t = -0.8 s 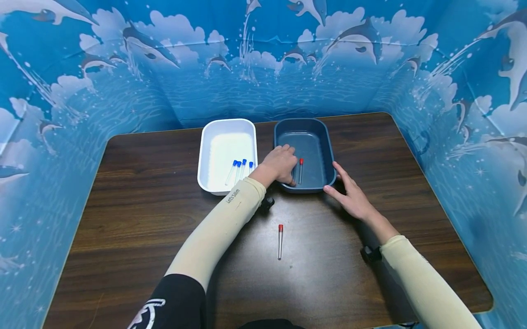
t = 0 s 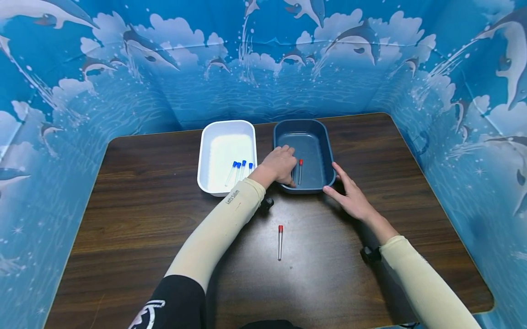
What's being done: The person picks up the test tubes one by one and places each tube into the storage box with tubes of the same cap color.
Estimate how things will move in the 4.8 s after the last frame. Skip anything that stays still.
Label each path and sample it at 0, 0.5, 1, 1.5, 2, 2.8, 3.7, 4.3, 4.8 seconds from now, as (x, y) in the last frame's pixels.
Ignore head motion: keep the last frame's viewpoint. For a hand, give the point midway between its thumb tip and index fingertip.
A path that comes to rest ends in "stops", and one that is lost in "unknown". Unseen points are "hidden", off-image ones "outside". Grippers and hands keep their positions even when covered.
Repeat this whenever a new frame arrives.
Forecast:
left hand: (288, 178) (291, 176) (294, 172) (293, 170) (289, 184) (278, 230) (277, 247) (274, 249) (273, 241)

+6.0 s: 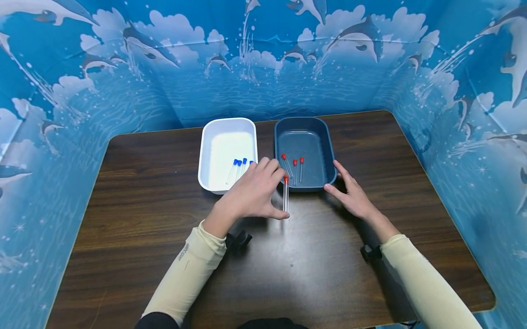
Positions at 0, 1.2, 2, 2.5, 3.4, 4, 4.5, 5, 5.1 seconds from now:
red-capped test tube: (286, 194) (297, 165) (301, 168) (304, 171) (306, 172) stops
left hand: (282, 197) (294, 168) (297, 171) (299, 174) (300, 177) (300, 177) (300, 176) (303, 170) (301, 167)

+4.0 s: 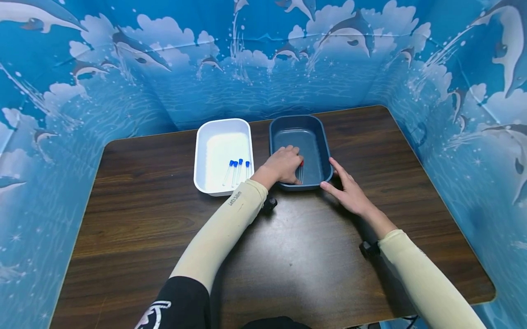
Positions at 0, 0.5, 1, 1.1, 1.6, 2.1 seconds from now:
left hand: (295, 176) (296, 175) (298, 169) (295, 166) (263, 162) (216, 181)

